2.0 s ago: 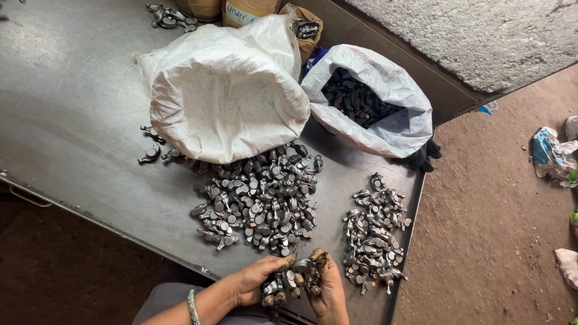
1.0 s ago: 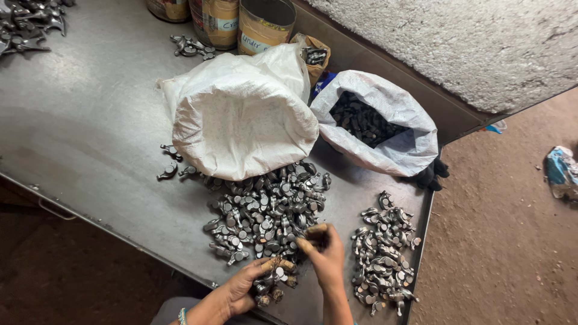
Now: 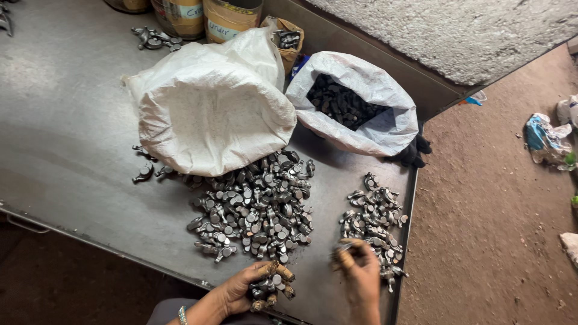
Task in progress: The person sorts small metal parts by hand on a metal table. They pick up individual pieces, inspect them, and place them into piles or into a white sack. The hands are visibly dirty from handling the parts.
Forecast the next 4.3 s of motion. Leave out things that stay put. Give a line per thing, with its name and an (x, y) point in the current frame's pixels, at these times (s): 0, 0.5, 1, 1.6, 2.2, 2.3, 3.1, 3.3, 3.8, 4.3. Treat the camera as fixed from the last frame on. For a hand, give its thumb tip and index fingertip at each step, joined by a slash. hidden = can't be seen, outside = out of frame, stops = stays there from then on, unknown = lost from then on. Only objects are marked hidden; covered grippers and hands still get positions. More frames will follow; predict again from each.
small steel rocker arm: hidden (309, 232) (307, 239) (307, 249) (309, 247) (312, 248) (294, 277) hidden hidden hidden
small steel rocker arm: hidden hidden hidden hidden hidden hidden hidden (310, 232) (311, 241) (317, 244)
left hand: (270, 264)/(285, 274) (272, 269)/(279, 267) (275, 271)/(284, 269) (277, 271)/(290, 278) (276, 271)/(290, 277) (278, 271)/(290, 277) (274, 262)/(292, 260) (270, 264)/(290, 264) (273, 269)/(292, 272) (272, 267)/(290, 273)
right hand: (341, 251)/(345, 241) (308, 244)/(317, 227) (310, 254)/(320, 240) (305, 258)/(324, 238) (309, 257)/(327, 247) (313, 257)/(327, 243) (309, 270)/(305, 258) (305, 240)/(312, 220) (317, 249)/(327, 237) (324, 251)/(330, 242)

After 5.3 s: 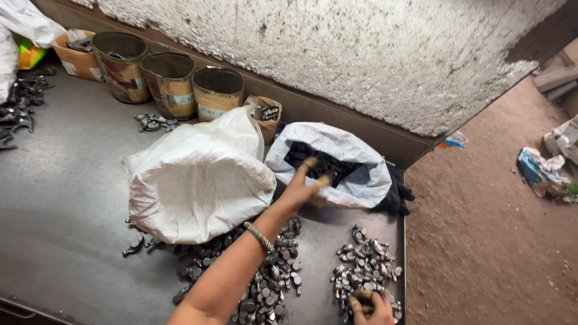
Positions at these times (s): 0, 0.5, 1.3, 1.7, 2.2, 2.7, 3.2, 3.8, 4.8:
small steel rocker arm: hidden hidden (313, 313) (306, 324) outside outside outside hidden hidden
small steel rocker arm: hidden hidden hidden hidden hidden hidden hidden (316, 298) outside
left hand: (329, 180)/(318, 162) (288, 279)/(288, 252) (273, 323)/(270, 290) outside/(281, 304) outside/(283, 321) outside outside outside/(281, 322) outside/(289, 323)
right hand: (351, 299)/(359, 293) (298, 284)/(305, 260) (319, 310)/(323, 301) (320, 324)/(320, 313) outside/(309, 317) outside/(307, 322) outside (313, 300)/(316, 283) outside/(308, 316)

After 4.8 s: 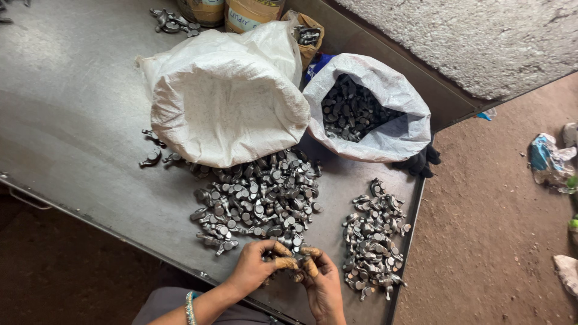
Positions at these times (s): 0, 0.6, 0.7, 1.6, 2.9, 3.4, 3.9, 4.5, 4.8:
small steel rocker arm: hidden hidden (307, 246) (327, 260) hidden hidden hidden hidden hidden
small steel rocker arm: hidden hidden hidden hidden hidden hidden (286, 267) (317, 267) (313, 267)
left hand: (290, 261)/(289, 253) (277, 249)/(272, 225) (276, 249)/(272, 225) (275, 249)/(273, 226) (287, 248)/(288, 245) (272, 240)/(272, 231) (275, 243)/(271, 225) stops
right hand: (309, 261)/(306, 250) (317, 252)/(328, 232) (301, 256)/(310, 236) (340, 259)/(335, 251) (303, 266)/(304, 254) (370, 245)/(381, 242) (291, 281)/(297, 265) (325, 273)/(317, 258) (318, 273)/(315, 256)

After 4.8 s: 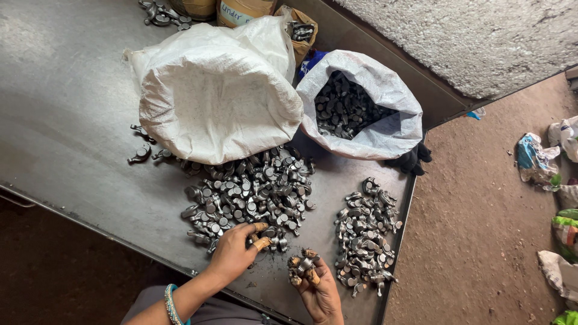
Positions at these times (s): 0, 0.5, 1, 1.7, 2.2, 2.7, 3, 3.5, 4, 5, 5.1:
small steel rocker arm: hidden hidden hidden hidden hidden (278, 247) (278, 248) (284, 254) stops
left hand: (265, 242)/(263, 225) (270, 251)/(268, 234) (266, 247)/(263, 229) (262, 245)/(260, 224) (262, 245)/(260, 224) (270, 255)/(272, 235) (264, 255)/(262, 233) (273, 262)/(275, 241) (275, 261)/(274, 246) (272, 256)/(275, 255) (272, 256)/(276, 256)
right hand: (310, 270)/(307, 253) (306, 267)/(310, 251) (331, 241)/(334, 225) (347, 230)/(371, 225) (301, 246)/(313, 228) (289, 254)/(288, 232) (284, 251)/(288, 235) (288, 265)/(302, 247) (292, 266)/(304, 244) (297, 260)/(294, 250) (298, 258)/(295, 249)

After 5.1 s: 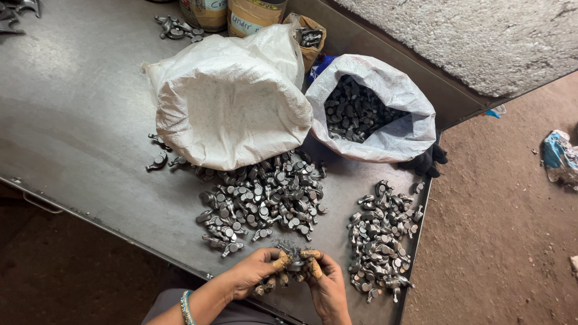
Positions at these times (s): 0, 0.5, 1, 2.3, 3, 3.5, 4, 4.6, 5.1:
small steel rocker arm: hidden hidden hidden (289, 248) (301, 249) (301, 253) (289, 259) hidden hidden
small steel rocker arm: hidden hidden hidden hidden hidden hidden hidden (304, 245) (326, 260)
handful of small metal parts: hidden hidden hidden hidden hidden hidden (278, 265) (267, 257) (276, 267)
left hand: (285, 260)/(290, 260) (290, 263)/(289, 265) (285, 251)/(291, 258) (280, 263)/(282, 245) (295, 256)/(290, 246) (288, 254)/(291, 251) (278, 242)/(287, 250) (268, 236)/(274, 233) (277, 247)/(287, 251)
right hand: (312, 262)/(308, 254) (312, 263)/(308, 254) (309, 260)/(305, 252) (321, 227)/(324, 215) (314, 253)/(319, 241) (317, 256)/(314, 248) (304, 266)/(303, 260) (295, 249)/(310, 237) (332, 259)/(327, 254)

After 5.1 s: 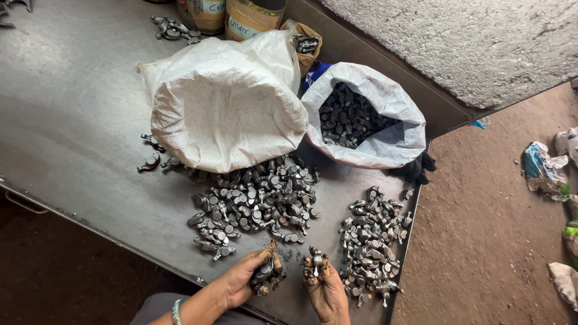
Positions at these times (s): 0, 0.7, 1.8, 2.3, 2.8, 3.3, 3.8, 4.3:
small steel rocker arm: (293, 238) (289, 237) (321, 267) hidden hidden hidden hidden hidden
small steel rocker arm: hidden hidden hidden (304, 224) (302, 238) hidden hidden hidden
small steel rocker arm: hidden hidden hidden hidden hidden (302, 238) (308, 252) (363, 231)
handful of small metal parts: (266, 272) (266, 273) (273, 276) (269, 274) (268, 275) (267, 286) stops
left hand: (268, 251)/(277, 256) (274, 256)/(276, 255) (287, 266)/(285, 265) (279, 261)/(278, 261) (277, 260)/(278, 261) (270, 264)/(283, 276) (272, 267)/(284, 285) (272, 265)/(280, 289)
right hand: (322, 264)/(317, 258) (293, 247)/(292, 229) (322, 265)/(323, 259) (301, 232)/(313, 219) (305, 242)/(319, 233) (290, 246)/(309, 231) (304, 258)/(325, 247) (354, 230)/(364, 220)

